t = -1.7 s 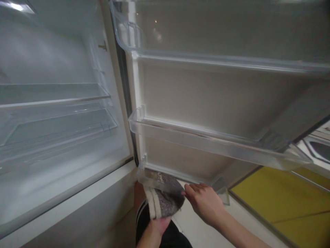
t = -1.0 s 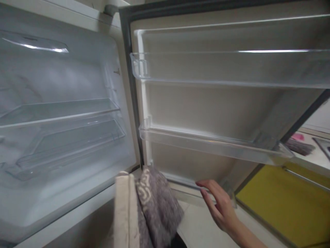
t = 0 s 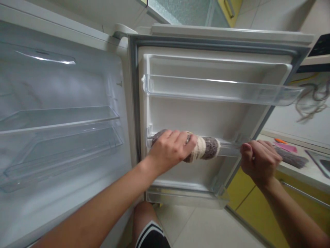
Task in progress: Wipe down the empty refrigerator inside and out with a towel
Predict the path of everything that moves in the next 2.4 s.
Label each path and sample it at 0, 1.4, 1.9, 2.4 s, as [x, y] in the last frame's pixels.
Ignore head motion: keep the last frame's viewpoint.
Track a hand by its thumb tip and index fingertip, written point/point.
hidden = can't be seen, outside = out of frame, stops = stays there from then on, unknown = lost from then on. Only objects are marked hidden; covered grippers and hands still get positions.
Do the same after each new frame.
brown and cream patterned towel: [193, 147] [178, 147] [201, 155] [228, 164]
left hand: [184, 146]/[189, 137] [178, 152]/[167, 142] unknown
right hand: [244, 145]/[248, 157] [254, 149]/[245, 141] [233, 144]/[243, 155] [244, 152]/[241, 156]

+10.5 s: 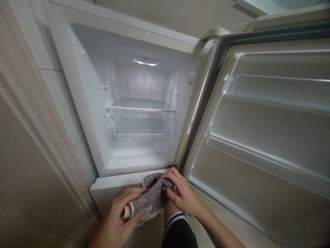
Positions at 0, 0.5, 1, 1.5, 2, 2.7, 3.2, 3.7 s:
brown and cream patterned towel: [148, 198] [151, 199] [150, 207] [151, 204] [153, 164] [140, 154] [133, 151] [125, 149]
left hand: [143, 206]/[143, 194] [147, 200]/[146, 197] [147, 193]/[146, 192] [141, 192]/[138, 189] [122, 182]/[119, 179] [123, 169]/[124, 161] [123, 170]/[126, 158] [123, 169]/[125, 163]
right hand: [165, 189]/[160, 184] [165, 197]/[157, 185] [158, 229]/[158, 201] [160, 200]/[167, 186] [152, 172]/[151, 167] [131, 161]/[136, 150] unknown

